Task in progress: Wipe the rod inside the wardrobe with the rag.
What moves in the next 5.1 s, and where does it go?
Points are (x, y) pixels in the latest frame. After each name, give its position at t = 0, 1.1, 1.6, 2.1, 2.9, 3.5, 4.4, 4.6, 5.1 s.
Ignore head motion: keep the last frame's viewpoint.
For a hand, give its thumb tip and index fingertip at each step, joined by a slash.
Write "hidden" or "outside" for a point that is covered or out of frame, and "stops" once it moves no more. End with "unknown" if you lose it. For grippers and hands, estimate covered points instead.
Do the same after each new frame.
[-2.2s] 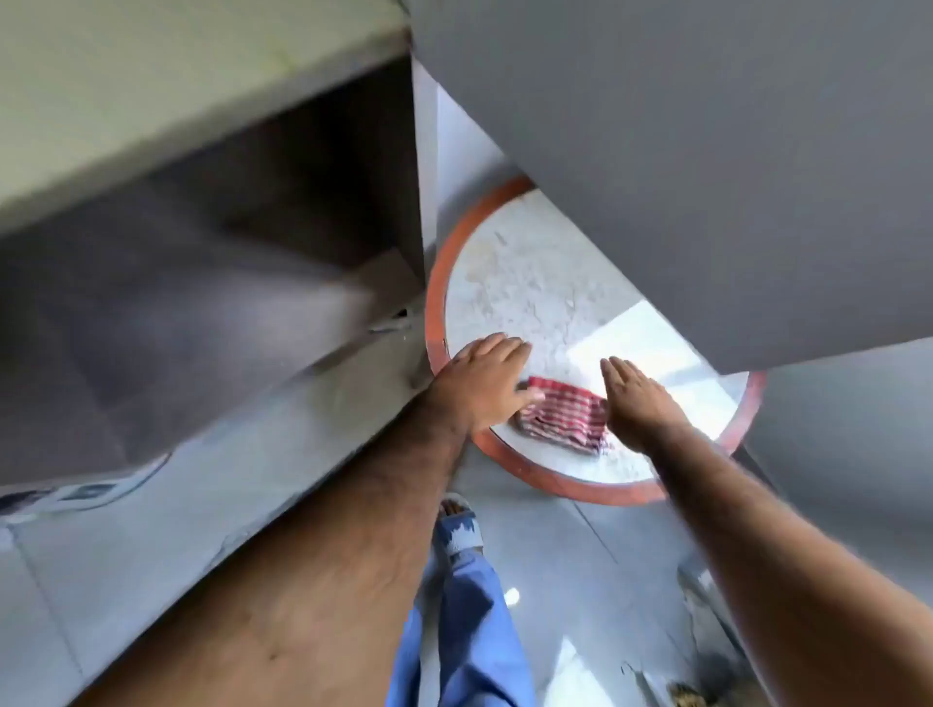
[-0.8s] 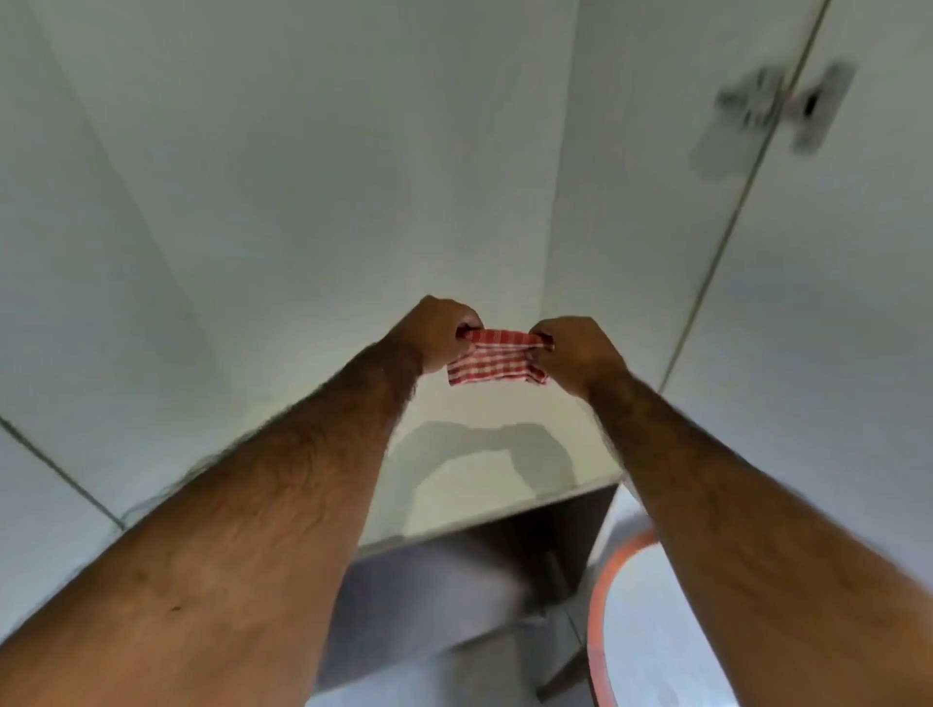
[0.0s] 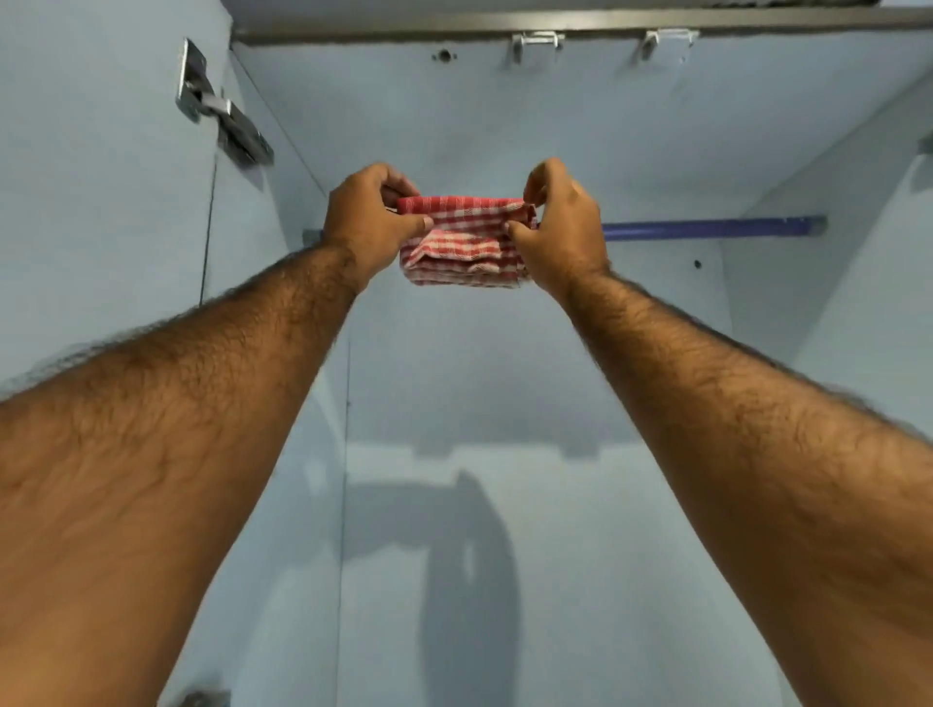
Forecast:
red and white checked rag: (464, 241) (443, 231) (574, 234) (705, 232) (679, 234) (519, 240) (472, 236) (502, 255) (668, 628)
left hand: (431, 220)/(411, 195) (374, 211)/(358, 244) (508, 221)/(468, 211) (654, 230)/(597, 204) (624, 236)/(569, 206) (418, 226)/(381, 237) (447, 211)/(440, 206) (457, 222)/(456, 221) (588, 545)/(585, 545)
right hand: (521, 225)/(528, 199) (407, 226)/(423, 212) (544, 223)/(551, 212) (680, 219)/(680, 205) (657, 225)/(661, 202) (488, 229)/(496, 211) (483, 242)/(496, 179) (516, 251)/(531, 242) (674, 555)/(677, 570)

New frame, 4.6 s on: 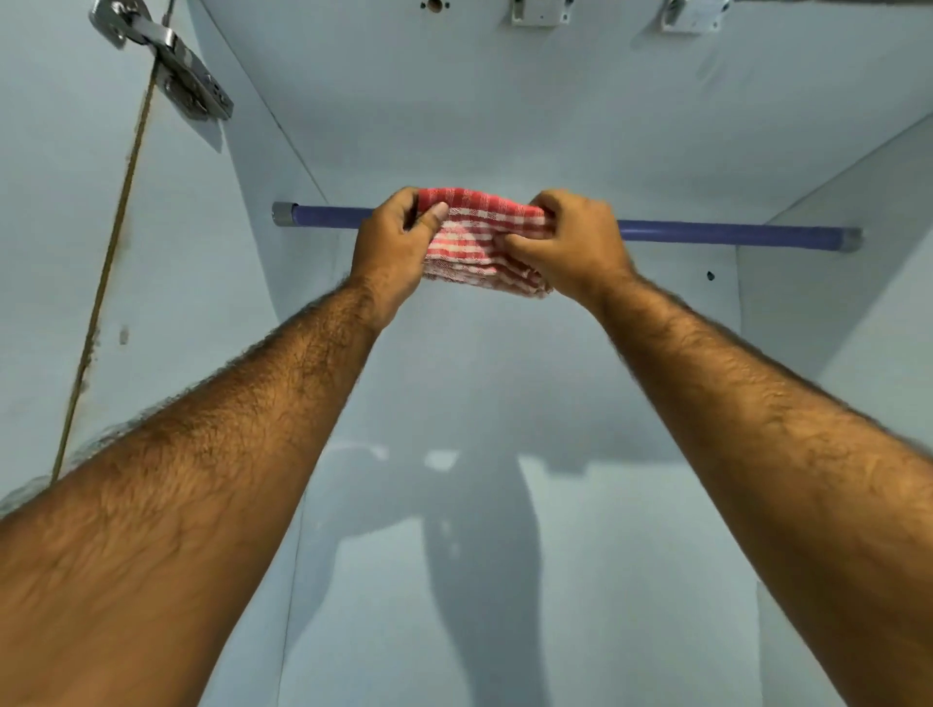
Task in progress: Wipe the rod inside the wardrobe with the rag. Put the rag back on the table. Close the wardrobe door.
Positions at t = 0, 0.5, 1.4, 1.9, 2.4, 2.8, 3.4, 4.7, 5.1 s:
red and white checked rag: (485, 241) outside hidden hidden hidden hidden hidden hidden hidden
left hand: (440, 202)/(441, 202) (559, 591)/(558, 588) unknown
right hand: (505, 240)/(524, 232) (662, 615)/(664, 630) unknown

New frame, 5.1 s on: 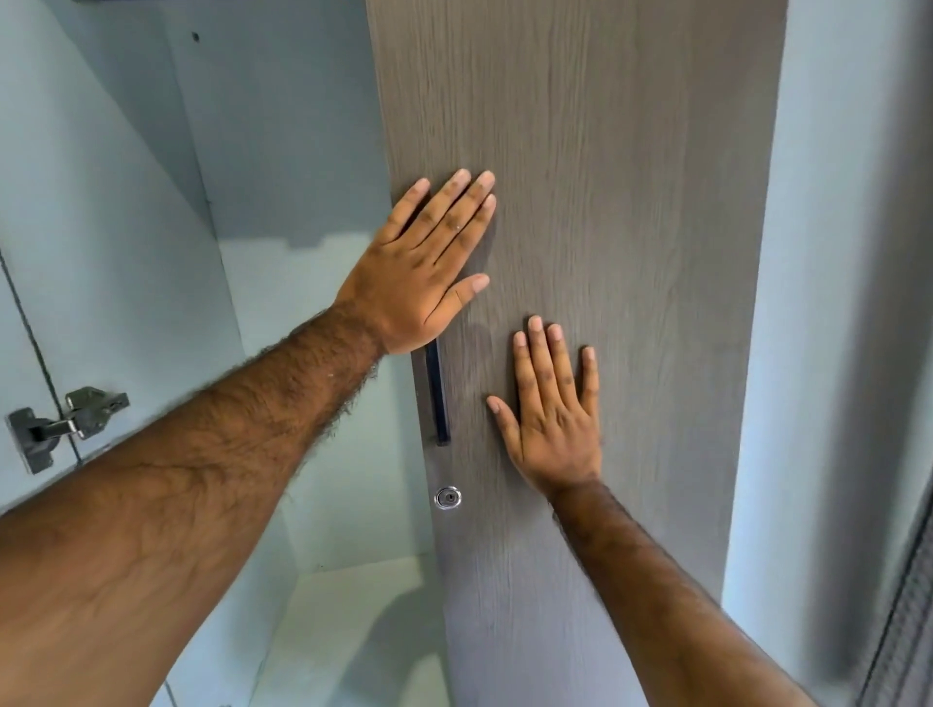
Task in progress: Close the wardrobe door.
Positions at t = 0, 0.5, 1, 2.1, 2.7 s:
wood-grain wardrobe door with lock: (583, 306) (542, 298) (542, 298) (542, 298) (596, 280)
wood-grain wardrobe door without lock: (20, 401) (20, 401) (20, 401) (73, 346) (212, 312)
left hand: (484, 270)/(486, 193) (459, 283)/(424, 200) unknown
right hand: (498, 393)/(530, 335) (482, 386)/(505, 309) unknown

